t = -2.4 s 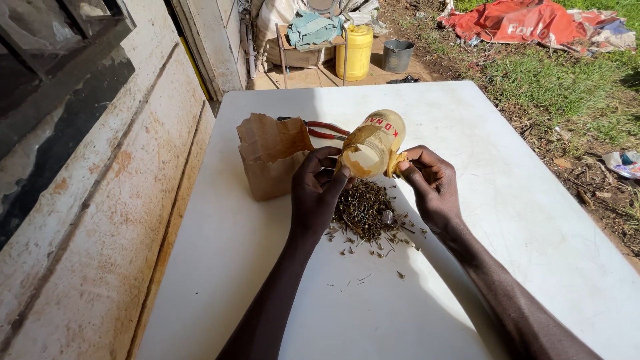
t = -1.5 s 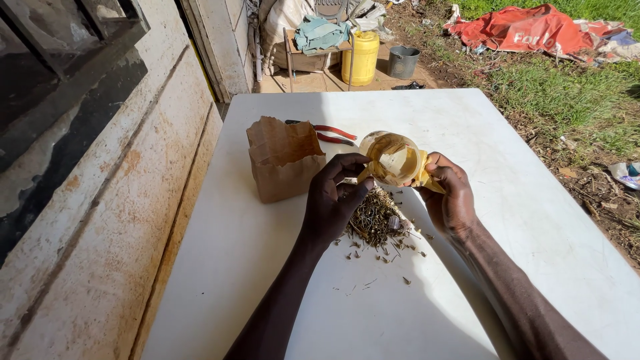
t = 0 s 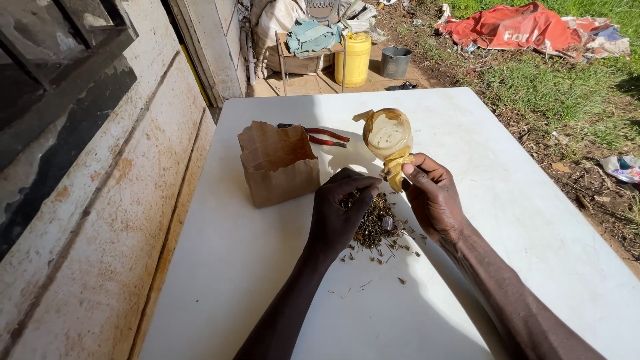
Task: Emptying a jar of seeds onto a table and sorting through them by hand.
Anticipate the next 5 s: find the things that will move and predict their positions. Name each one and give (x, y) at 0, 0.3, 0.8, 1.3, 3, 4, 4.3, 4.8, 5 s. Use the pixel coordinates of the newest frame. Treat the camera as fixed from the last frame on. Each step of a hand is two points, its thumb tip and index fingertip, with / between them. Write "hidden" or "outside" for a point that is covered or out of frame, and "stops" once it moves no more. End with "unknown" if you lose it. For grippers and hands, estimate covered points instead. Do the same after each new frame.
yellowish plastic jar with torn tape: (388, 135) (385, 137) (381, 139) (376, 143) (468, 138) (452, 132) stops
left hand: (377, 187)/(384, 180) (370, 180)/(372, 173) (365, 182)/(365, 182) (363, 189)/(362, 192) unknown
right hand: (400, 165)/(398, 166) (388, 172)/(388, 174) (380, 183)/(381, 183) (383, 177)/(385, 177) (448, 163)/(439, 161) (379, 210)/(376, 197) (383, 207)/(377, 194) (382, 216)/(369, 204) (380, 211)/(370, 205)

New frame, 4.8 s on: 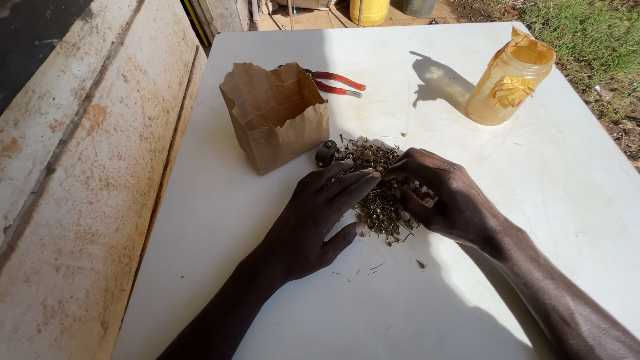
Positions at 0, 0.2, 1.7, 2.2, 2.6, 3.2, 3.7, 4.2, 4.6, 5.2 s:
left hand: (360, 224)/(380, 183) (363, 222)/(371, 174) (362, 192)/(367, 181) (358, 186)/(357, 187) (360, 181)/(358, 185) (367, 181)/(370, 185) (372, 185)/(372, 190) (375, 186)/(374, 185) (378, 188)/(379, 166) (360, 175)/(372, 160)
right hand: (398, 193)/(384, 177) (396, 186)/(384, 178) (392, 184)/(390, 171) (391, 180)/(388, 172) (384, 186)/(384, 165) (382, 189)/(375, 181) (381, 189)/(373, 183) (385, 186)/(380, 183) (384, 184)/(380, 181) (391, 172)/(385, 171)

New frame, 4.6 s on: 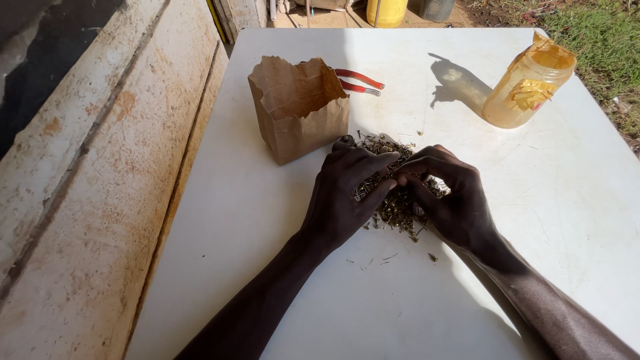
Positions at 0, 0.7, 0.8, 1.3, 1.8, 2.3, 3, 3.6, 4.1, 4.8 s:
left hand: (395, 181)/(398, 160) (378, 167)/(391, 154) (379, 166)/(391, 155) (362, 156)/(368, 152) (362, 154)/(367, 150) (363, 155)/(368, 151) (369, 158)/(374, 153) (379, 167)/(389, 162) (379, 165)/(388, 160) (385, 169)/(391, 162)
right hand: (400, 178)/(396, 175) (408, 166)/(401, 165) (410, 166)/(403, 164) (408, 170)/(404, 155) (392, 176)/(384, 163) (390, 178)/(385, 158) (394, 174)/(392, 163) (389, 164)/(387, 159) (389, 168)/(385, 163) (384, 171)/(382, 164)

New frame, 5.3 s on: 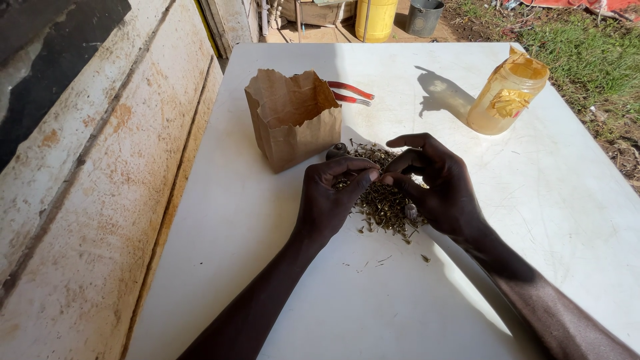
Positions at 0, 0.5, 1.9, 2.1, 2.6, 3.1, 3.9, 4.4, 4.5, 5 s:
left hand: (374, 170)/(377, 166) (368, 162)/(372, 159) (377, 180)/(377, 178) (375, 174)/(375, 176) (386, 174)/(387, 175) (392, 183)/(386, 170) (385, 180)/(384, 181) (394, 170)/(391, 172) (396, 166)/(393, 169) (376, 183)/(380, 177)
right hand: (383, 181)/(386, 144) (391, 177)/(391, 138) (404, 178)/(395, 167) (397, 178)/(390, 167) (392, 180)/(387, 175) (410, 172)/(403, 165) (407, 180)/(402, 171) (400, 185)/(394, 178) (400, 184)/(393, 177) (406, 168)/(400, 167)

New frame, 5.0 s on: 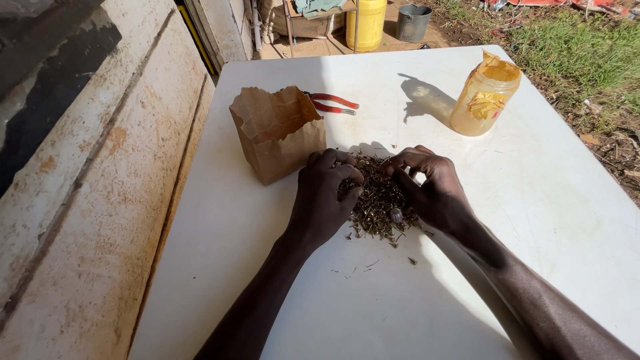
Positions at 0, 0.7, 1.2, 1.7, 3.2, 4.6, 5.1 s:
left hand: (359, 190)/(362, 183) (358, 190)/(363, 184) (357, 192)/(360, 187) (358, 183)/(356, 188) (358, 194)/(359, 187) (360, 170)/(362, 172) (350, 173)/(355, 169)

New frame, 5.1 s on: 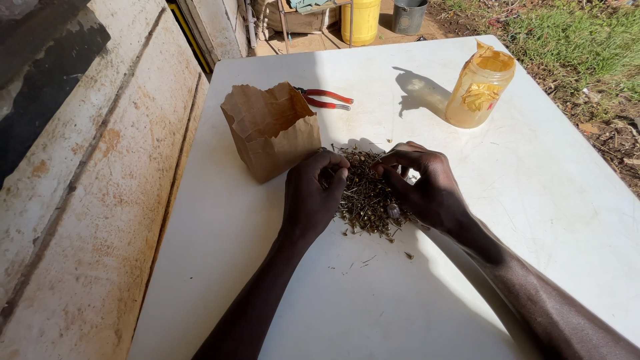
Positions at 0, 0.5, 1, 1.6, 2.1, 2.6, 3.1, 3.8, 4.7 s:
left hand: (343, 169)/(349, 166) (347, 193)/(349, 190) (346, 179)/(346, 181) (355, 167)/(357, 171) (364, 170)/(367, 175) (360, 167)/(364, 172) (356, 166)/(357, 178) (354, 173)/(342, 182) (350, 176)/(349, 179)
right hand: (381, 176)/(374, 169) (383, 175)/(375, 170) (382, 175)/(375, 169) (374, 179)/(364, 171) (368, 177)/(363, 166) (365, 177)/(362, 168) (372, 175)/(371, 169) (321, 115)/(316, 107) (390, 169)/(378, 164)

